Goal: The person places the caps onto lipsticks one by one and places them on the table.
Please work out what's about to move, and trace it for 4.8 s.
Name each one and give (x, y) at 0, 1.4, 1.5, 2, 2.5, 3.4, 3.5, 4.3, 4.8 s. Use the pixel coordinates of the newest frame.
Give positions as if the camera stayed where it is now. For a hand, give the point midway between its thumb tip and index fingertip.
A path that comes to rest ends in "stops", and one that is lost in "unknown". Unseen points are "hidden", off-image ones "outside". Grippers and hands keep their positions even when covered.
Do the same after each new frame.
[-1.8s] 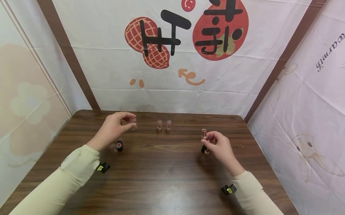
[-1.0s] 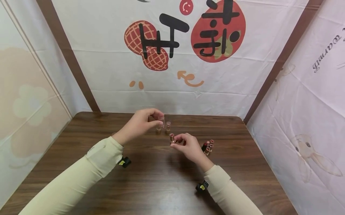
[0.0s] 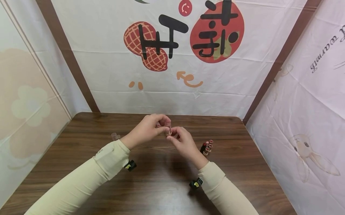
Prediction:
rose-gold lipstick: (169, 134) (176, 127) stops
clear lipstick cap: (169, 128) (177, 121) (177, 122) (177, 124) stops
left hand: (163, 127) (150, 136) (146, 138) (137, 142) (136, 142) (125, 138) (122, 137) (109, 142) (107, 147)
right hand: (161, 135) (167, 129) (167, 129) (169, 131) (168, 132) (180, 118) (184, 122) (208, 137) (206, 141)

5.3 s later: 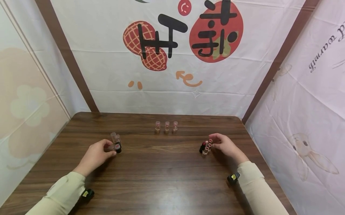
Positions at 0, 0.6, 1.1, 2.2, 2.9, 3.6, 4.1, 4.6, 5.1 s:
rose-gold lipstick: (210, 142) (210, 142) (211, 141) (185, 131) (169, 134) (168, 136) (167, 133) (167, 130) (169, 129)
clear lipstick cap: (113, 150) (113, 150) (111, 147) (148, 123) (167, 121) (169, 129) (168, 129) (167, 125) (169, 125)
left hand: (108, 149) (107, 151) (104, 146) (143, 125) (161, 124) (162, 129) stops
right hand: (203, 141) (201, 145) (203, 143) (176, 135) (162, 138) (161, 137) (159, 135) stops

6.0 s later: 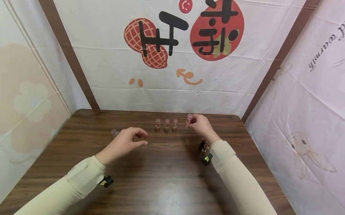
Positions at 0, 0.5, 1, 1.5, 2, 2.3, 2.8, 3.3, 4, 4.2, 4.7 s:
rose-gold lipstick: (188, 122) (185, 125) (183, 126) stops
clear lipstick cap: (189, 117) (187, 119) (184, 121) stops
left hand: (141, 140) (135, 148) (133, 151) (134, 154) (136, 158) (136, 157) (136, 156) (132, 152) (115, 135) (111, 131) (105, 128)
right hand: (180, 124) (179, 127) (177, 128) (177, 128) (176, 128) (181, 121) (188, 117) (195, 126) (205, 135) (205, 137) (202, 142)

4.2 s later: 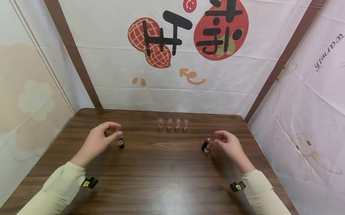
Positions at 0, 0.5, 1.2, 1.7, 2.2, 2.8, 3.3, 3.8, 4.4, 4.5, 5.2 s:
rose-gold lipstick: (211, 145) (211, 145) (211, 145) (211, 144) (211, 144) (211, 145) (215, 140) (206, 133) (182, 140) (180, 141) (169, 140)
clear lipstick cap: (116, 132) (116, 132) (117, 131) (118, 132) (116, 130) (122, 124) (136, 126) (149, 125) (164, 127) (166, 127) (170, 129)
left hand: (115, 130) (109, 127) (112, 132) (112, 133) (109, 130) (116, 124) (130, 126) (144, 127) (158, 129) (160, 129) (164, 130)
right hand: (208, 137) (205, 142) (205, 145) (204, 147) (203, 148) (202, 148) (206, 144) (197, 137) (174, 143) (172, 143) (162, 142)

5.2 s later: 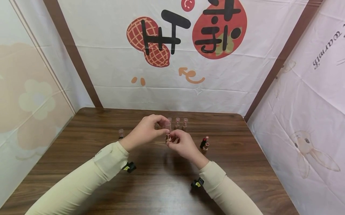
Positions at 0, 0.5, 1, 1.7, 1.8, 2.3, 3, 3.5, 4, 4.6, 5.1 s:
rose-gold lipstick: (168, 139) (168, 135) (166, 135) (165, 137) (164, 137) (166, 135) (160, 132) stops
clear lipstick cap: (168, 127) (167, 127) (165, 129) (165, 132) (164, 132) (167, 129) (161, 126) stops
left hand: (163, 128) (162, 130) (160, 131) (159, 135) (158, 136) (142, 140) (120, 139) (117, 138) (118, 138) (114, 137) (108, 132)
right hand: (161, 141) (160, 137) (158, 137) (157, 140) (156, 140) (158, 138) (154, 134) (153, 136) (153, 136) (166, 130) (190, 130)

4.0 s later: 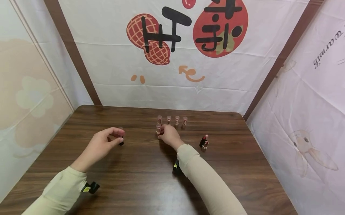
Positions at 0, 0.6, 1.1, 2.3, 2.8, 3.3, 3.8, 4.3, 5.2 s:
rose-gold lipstick: (205, 145) (205, 145) (205, 145) (205, 145) (206, 146) (206, 146) (207, 145) (210, 132) (171, 135)
clear lipstick cap: (120, 130) (120, 130) (120, 130) (121, 130) (121, 130) (121, 129) (127, 123) (138, 122) (160, 119)
left hand: (117, 136) (113, 135) (107, 130) (116, 129) (117, 129) (116, 126) (120, 120) (132, 120) (154, 120)
right hand: (152, 134) (165, 129) (190, 129) (202, 144) (198, 149) (197, 148) (199, 147) (201, 136) (164, 138)

